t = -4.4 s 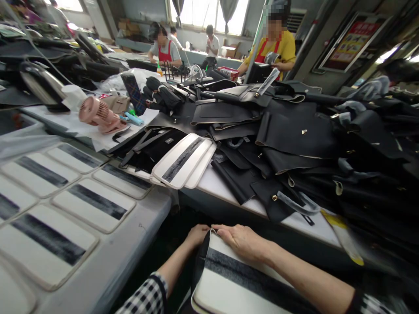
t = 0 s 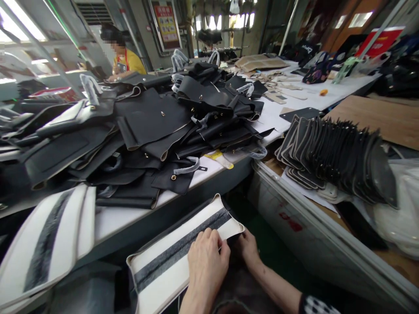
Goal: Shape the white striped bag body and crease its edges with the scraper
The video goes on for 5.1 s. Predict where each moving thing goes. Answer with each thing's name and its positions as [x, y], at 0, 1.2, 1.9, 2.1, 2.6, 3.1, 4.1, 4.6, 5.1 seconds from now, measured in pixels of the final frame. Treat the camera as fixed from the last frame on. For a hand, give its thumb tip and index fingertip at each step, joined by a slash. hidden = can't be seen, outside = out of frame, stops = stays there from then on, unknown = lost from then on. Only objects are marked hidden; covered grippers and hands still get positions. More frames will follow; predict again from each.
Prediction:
left hand: [219, 241]/[220, 248] [201, 261]/[204, 270] [195, 271]/[196, 259] [180, 290]/[184, 288] [176, 285]/[181, 291] [169, 291]/[169, 277] outside/[158, 313] [157, 305]/[158, 308] [166, 300]/[161, 307]
right hand: [239, 231]/[235, 233] [230, 262]/[222, 243] [217, 276]/[209, 256] [214, 279]/[206, 258] [206, 285]/[196, 270] [199, 287]/[189, 273] [167, 306]/outside [170, 289]/[160, 288] [193, 311]/[179, 294]

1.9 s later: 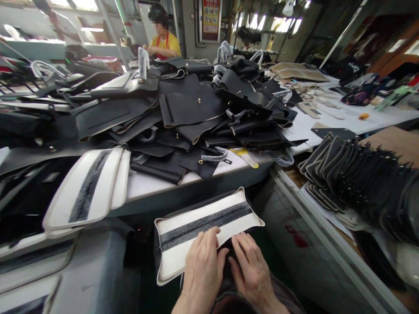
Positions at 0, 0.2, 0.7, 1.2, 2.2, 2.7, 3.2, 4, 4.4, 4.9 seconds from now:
left hand: [217, 248]/[219, 238] [203, 260]/[206, 259] [200, 255]/[204, 261] [195, 257]/[196, 245] [178, 276]/[184, 272] [182, 266]/[183, 269] [191, 264]/[186, 268] [194, 267]/[199, 262] [193, 263]/[199, 260] [193, 260]/[191, 263]
right hand: [235, 259]/[233, 238] [231, 260]/[230, 240] [224, 263]/[218, 247] [218, 263]/[211, 248] [194, 269]/[188, 275] [199, 255]/[191, 251] [212, 281]/[203, 263] [211, 260]/[199, 261] [208, 260]/[198, 261] [217, 272]/[208, 258]

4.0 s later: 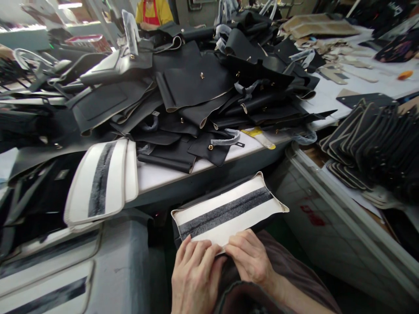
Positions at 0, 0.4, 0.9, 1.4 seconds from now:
left hand: [218, 256]/[223, 251] [217, 253]/[222, 249] [217, 249]/[215, 253] [216, 247]/[214, 249]
right hand: [235, 250]/[224, 251] [233, 250]/[223, 251] [243, 260]/[232, 247] [234, 262]/[223, 246]

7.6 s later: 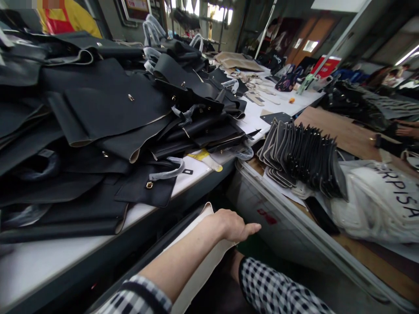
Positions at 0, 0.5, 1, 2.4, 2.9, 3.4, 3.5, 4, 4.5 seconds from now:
white bag body with dark stripe: [189, 281] [206, 252] [207, 257] hidden hidden [191, 265] [192, 263] [197, 255] [197, 253]
yellow scraper: [207, 160] [207, 160] [205, 158] hidden hidden [255, 225] [274, 237] [256, 258] [251, 256]
left hand: [263, 227]/[241, 240] [261, 231]/[239, 241] [268, 236]/[240, 235] unknown

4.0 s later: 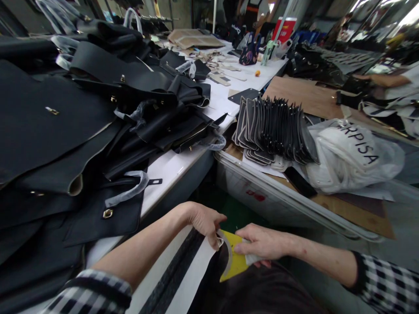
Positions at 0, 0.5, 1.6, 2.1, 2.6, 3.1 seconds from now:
white bag body with dark stripe: [177, 276] [176, 274] [179, 266] [179, 265] [180, 266] [172, 287]
yellow scraper: [240, 256] [235, 254] [226, 258] [223, 259] [215, 263] [209, 272]
left hand: [214, 255]/[226, 219] [215, 252]/[227, 218] [211, 247]/[228, 221] [206, 244]/[228, 224] [208, 247]/[227, 228] [217, 245]/[214, 235]
right hand: [235, 250]/[242, 257] [230, 247]/[233, 256] [221, 248]/[224, 258] [219, 250]/[222, 262] [209, 249]/[217, 269] [204, 250]/[217, 292]

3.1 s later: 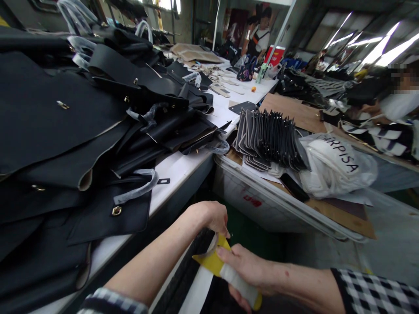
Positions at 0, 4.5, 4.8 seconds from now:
white bag body with dark stripe: [187, 284] [190, 267] [190, 269]
yellow scraper: [224, 267] hidden [215, 213]
left hand: [229, 241]/[223, 233] [196, 216]/[198, 223] [195, 218]/[195, 218]

